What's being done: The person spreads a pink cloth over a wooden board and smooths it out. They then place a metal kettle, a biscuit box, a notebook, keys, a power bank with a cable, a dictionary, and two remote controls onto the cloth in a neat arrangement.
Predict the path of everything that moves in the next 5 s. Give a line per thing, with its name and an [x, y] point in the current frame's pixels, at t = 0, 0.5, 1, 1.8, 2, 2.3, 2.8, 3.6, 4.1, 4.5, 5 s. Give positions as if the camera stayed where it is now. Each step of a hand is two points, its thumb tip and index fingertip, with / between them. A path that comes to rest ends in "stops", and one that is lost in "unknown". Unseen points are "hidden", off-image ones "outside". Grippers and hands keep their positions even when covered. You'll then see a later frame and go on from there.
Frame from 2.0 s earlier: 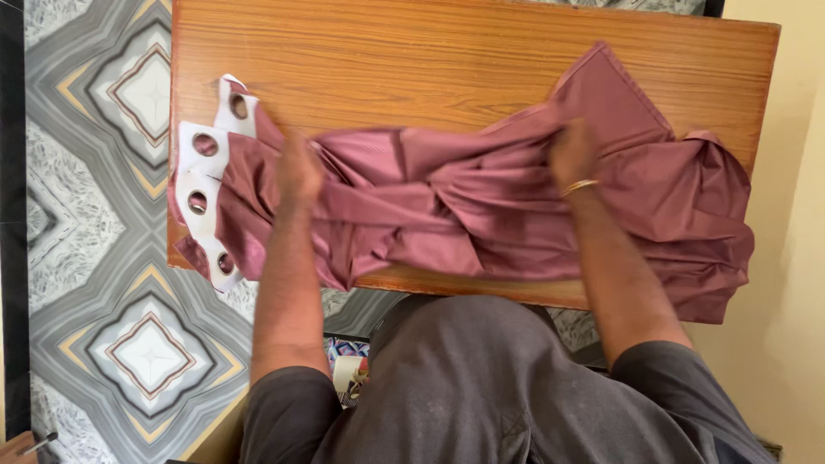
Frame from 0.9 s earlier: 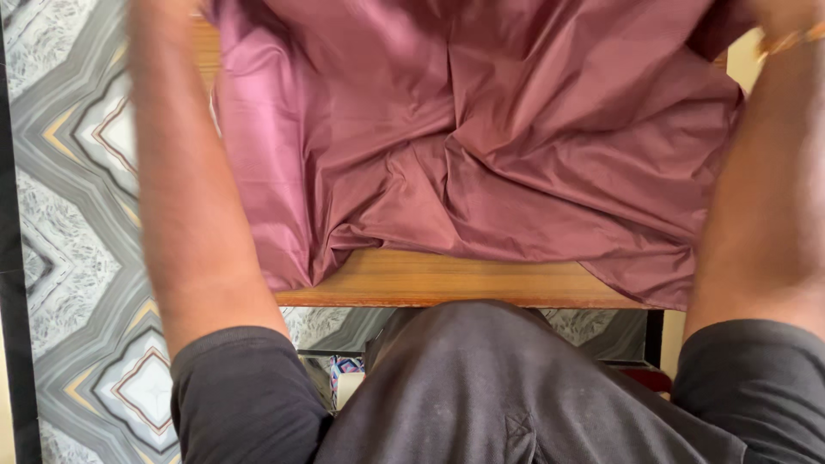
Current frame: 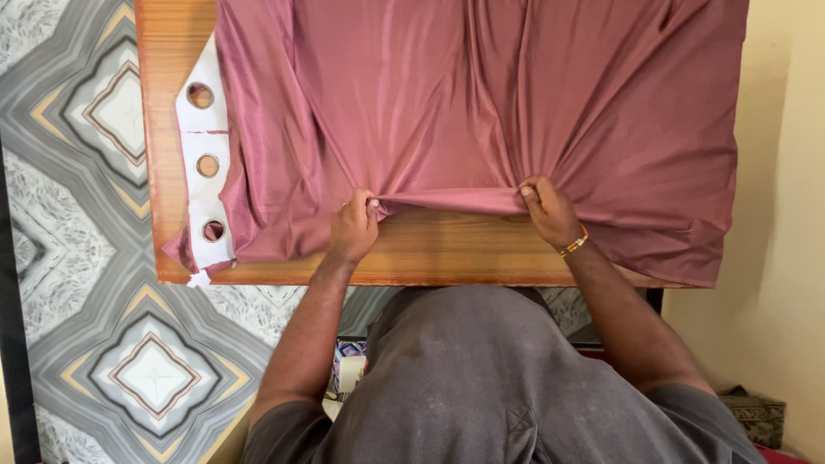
pink cloth with eyelets: [470, 110] [465, 104] [478, 111] [483, 105] [483, 121] [469, 106] [479, 89] [522, 121] [491, 108] [481, 105] [506, 94]
left hand: [380, 203]/[373, 197] [313, 202]/[314, 181] [303, 188]/[294, 200] [328, 213]/[330, 215] [323, 271]/[319, 274] [310, 223]/[308, 223] [232, 96]/[206, 72] outside/[317, 6] [223, 37]/[183, 15] [269, 115]/[246, 88] [297, 207]/[284, 195]
right hand: [520, 187]/[521, 187] [547, 204]/[530, 182] [489, 231]/[503, 222] [585, 191]/[581, 197] [546, 252]/[551, 248] [486, 194]/[492, 188] [413, 174]/[417, 135] [396, 159]/[394, 116] [385, 155]/[391, 113] [387, 157]/[396, 117] [434, 202]/[437, 198]

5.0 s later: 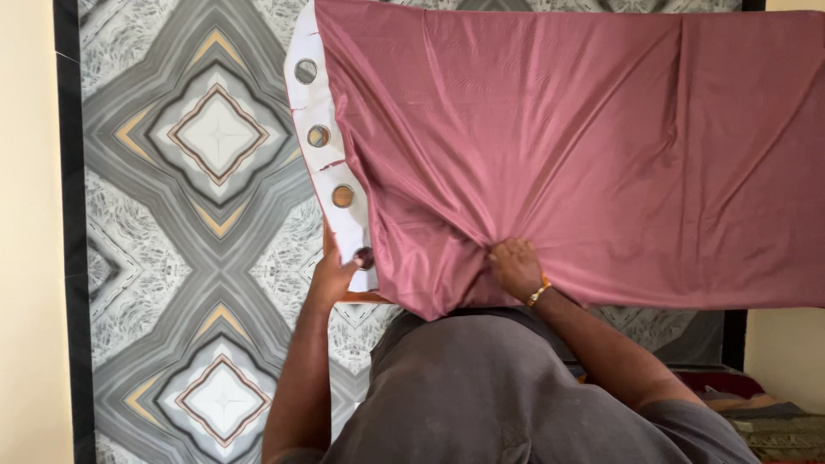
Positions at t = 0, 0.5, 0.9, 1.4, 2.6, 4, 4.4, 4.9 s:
pink cloth with eyelets: [567, 155] [577, 132] [577, 116] [607, 108] [542, 80] [480, 56] [476, 76] [461, 85]
left hand: [359, 262]/[347, 249] [345, 232]/[310, 215] [425, 206]/[382, 184] [424, 199]/[381, 178] [591, 107]/[570, 61] [541, 116]/[513, 72] [548, 100]/[517, 59] [496, 118]/[463, 91]
right hand: [491, 257]/[495, 253] [522, 229]/[524, 221] [581, 208]/[623, 181] [624, 183]/[657, 165] [638, 91]/[669, 51] [700, 55]/[736, 24] [687, 33]/outside [684, 49]/[722, 16]

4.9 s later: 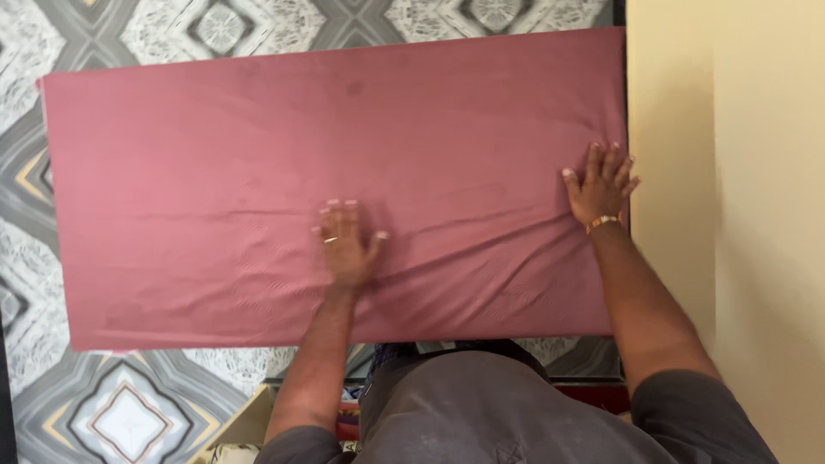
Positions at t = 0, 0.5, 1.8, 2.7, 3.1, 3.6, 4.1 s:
pink cloth with eyelets: [348, 193] [361, 200] [344, 196] [349, 189] [357, 193] [378, 183] [399, 178]
left hand: [384, 233]/[350, 202] [314, 264]/[263, 247] [183, 312]/[138, 309] [248, 266]/[199, 251] [238, 271]/[192, 257] [250, 275]/[210, 262] [325, 260]/[279, 237]
right hand: [565, 172]/[597, 143] [420, 233]/[428, 194] [376, 252]/[384, 211] [474, 248]/[501, 213] [420, 245]/[434, 210] [472, 246]/[489, 211] [479, 245]/[498, 208]

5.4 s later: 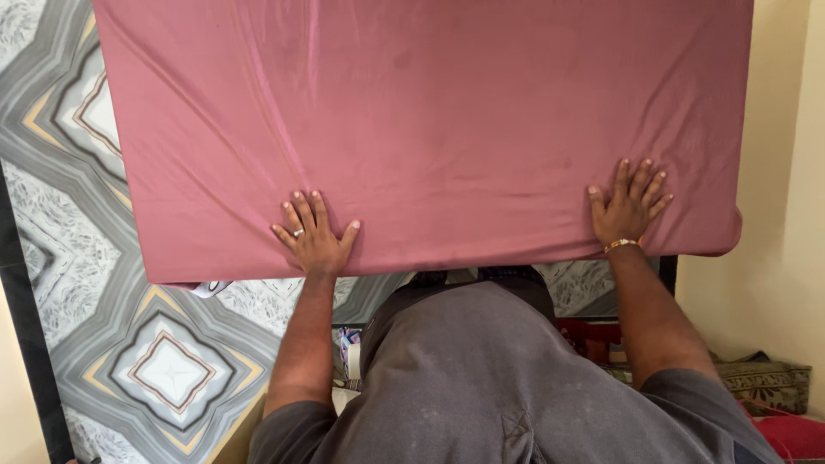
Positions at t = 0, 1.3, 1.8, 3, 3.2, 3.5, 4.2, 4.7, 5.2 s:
pink cloth with eyelets: [432, 129] [430, 99] [430, 99] [350, 154] stops
left hand: [358, 224]/[312, 191] [328, 209]/[276, 188] [348, 221]/[299, 195] [433, 174]/[409, 128] [431, 172]/[408, 124] [421, 173]/[391, 133] [354, 247]/[312, 231] [278, 351]/[237, 355] outside
right hand: [589, 188]/[625, 159] [638, 155]/[684, 138] [569, 176]/[616, 146] [463, 160]/[475, 119] [462, 157]/[475, 117] [456, 146]/[466, 104] [352, 235]/[329, 201] [272, 335]/[238, 315] [179, 449]/[148, 436]

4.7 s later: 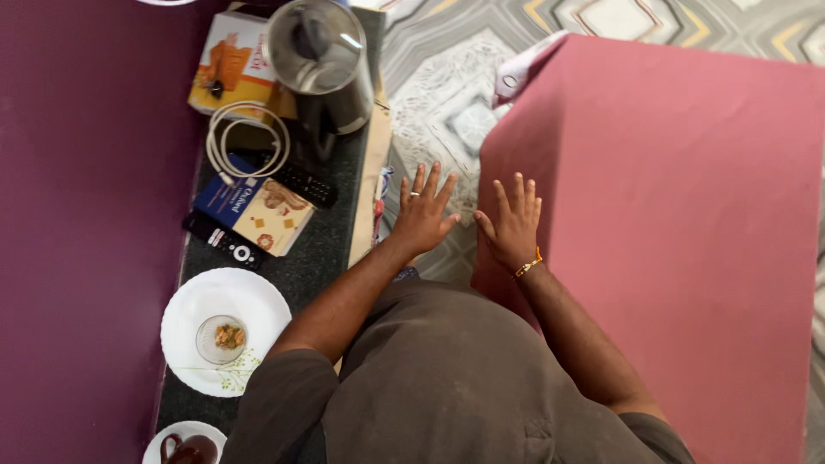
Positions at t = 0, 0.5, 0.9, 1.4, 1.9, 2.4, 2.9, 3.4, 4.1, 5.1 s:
metal kettle with black handle: [329, 71] [329, 71] [310, 56] [339, 88] [559, 205] [725, 427] [727, 454] [744, 449] [757, 459] outside
left hand: [458, 220]/[452, 177] [321, 150]/[307, 128] [257, 78]/[248, 77] [278, 114]/[257, 82] [506, 220]/[504, 170] [668, 430]/[702, 372] [667, 453]/[712, 403] [663, 411]/[685, 363] unknown
right hand: [476, 215]/[498, 182] [386, 143]/[397, 106] outside [376, 55]/[372, 45] [643, 246]/[625, 208] outside outside outside [670, 429]/[673, 435] outside

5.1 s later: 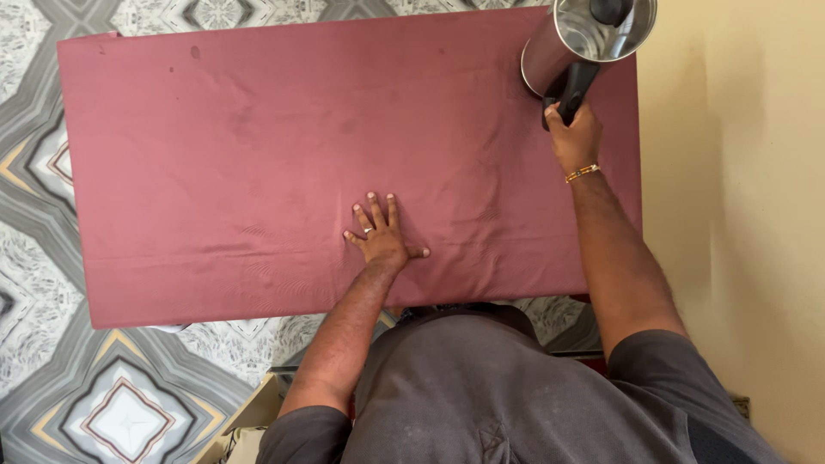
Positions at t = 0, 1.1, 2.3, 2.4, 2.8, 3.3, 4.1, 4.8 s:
metal kettle with black handle: [580, 39] [543, 65] [539, 63] [542, 61] [531, 61] [551, 68] [531, 22] hidden
left hand: [428, 256]/[390, 194] [431, 253]/[392, 192] [410, 271]/[372, 226] [410, 278]/[377, 232] [413, 280]/[381, 232] [413, 282]/[383, 233] [414, 274]/[373, 241] [305, 426]/[255, 453]
right hand: [548, 109]/[557, 108] [521, 132]/[528, 128] [514, 134]/[549, 109] [517, 125]/[550, 101] [572, 111]/[586, 88] [613, 87]/[619, 63] [477, 164]/[479, 147] [280, 391]/[246, 383]

